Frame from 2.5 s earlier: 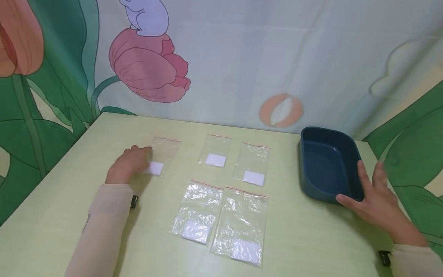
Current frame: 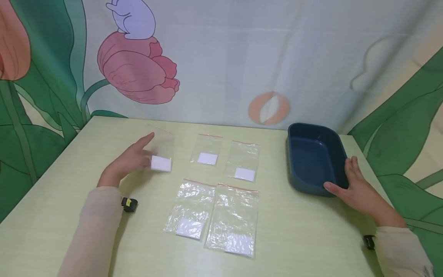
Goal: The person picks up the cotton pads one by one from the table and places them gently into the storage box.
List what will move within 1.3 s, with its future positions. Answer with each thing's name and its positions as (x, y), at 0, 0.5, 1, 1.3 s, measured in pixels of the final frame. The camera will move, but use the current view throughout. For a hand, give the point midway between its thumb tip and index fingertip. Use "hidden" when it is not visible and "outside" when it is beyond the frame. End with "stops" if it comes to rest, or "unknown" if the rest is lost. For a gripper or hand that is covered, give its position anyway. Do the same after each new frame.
small clear zip bag with cotton pad: (161, 151) (183, 139) (211, 132) (223, 128)
left hand: (157, 147) (178, 137) (202, 129) (218, 125)

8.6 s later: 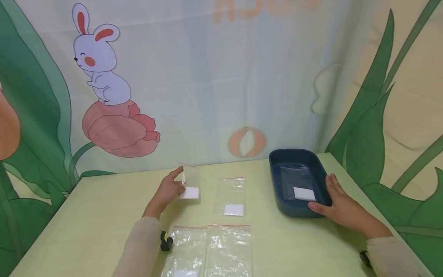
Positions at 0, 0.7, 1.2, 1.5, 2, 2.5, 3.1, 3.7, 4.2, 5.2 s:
small clear zip bag with cotton pad: (190, 182) (203, 177) (219, 172) (232, 170) (258, 170) (281, 174) (297, 176) (300, 182) (301, 181) (296, 182)
left hand: (187, 174) (201, 168) (216, 163) (228, 161) (251, 160) (269, 165) (287, 165) (292, 168) (291, 166) (225, 177)

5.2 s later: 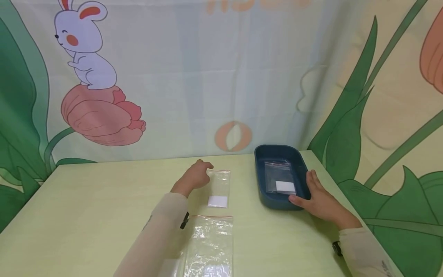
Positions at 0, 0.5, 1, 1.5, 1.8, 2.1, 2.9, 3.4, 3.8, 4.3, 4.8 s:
small clear zip bag with cotton pad: (217, 189) (216, 188) (216, 188) (212, 186) (210, 176) (208, 172) (211, 170) (220, 166) (229, 167) (246, 168) (266, 172)
left hand: (211, 170) (207, 182) (206, 176) (207, 176) (205, 172) (202, 168) (205, 165) (212, 162) (220, 161) (237, 162) (252, 164)

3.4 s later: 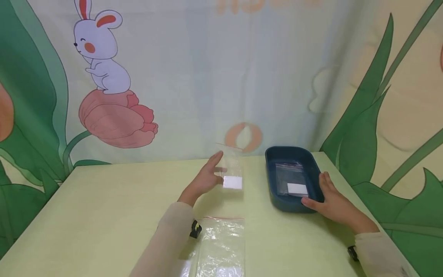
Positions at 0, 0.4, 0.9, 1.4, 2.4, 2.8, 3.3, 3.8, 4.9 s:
small clear zip bag with cotton pad: (231, 168) (241, 169) (257, 170) (277, 173) (295, 176) (296, 178) (296, 181) stops
medium clear zip bag with cotton pad: (188, 254) (188, 254) (188, 254) (188, 254) (188, 254) (188, 254) (188, 254) (188, 254) (180, 247)
left hand: (223, 163) (230, 162) (248, 164) (263, 165) (283, 167) (284, 168) (287, 169) (262, 181) (172, 217)

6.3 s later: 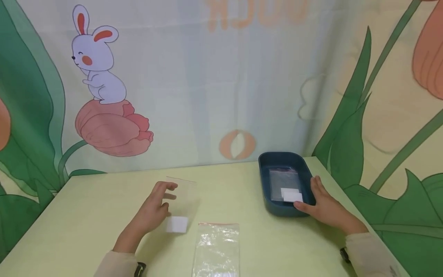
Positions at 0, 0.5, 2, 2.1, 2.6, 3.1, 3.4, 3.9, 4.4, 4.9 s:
medium clear zip bag with cotton pad: (178, 205) (190, 195) (271, 176) (274, 177) (283, 180) (287, 181) (289, 182) (289, 185) (285, 184) (285, 184)
left hand: (176, 191) (187, 178) (255, 161) (258, 161) (270, 167) (279, 165) (277, 166) (278, 172) (243, 189) (203, 230)

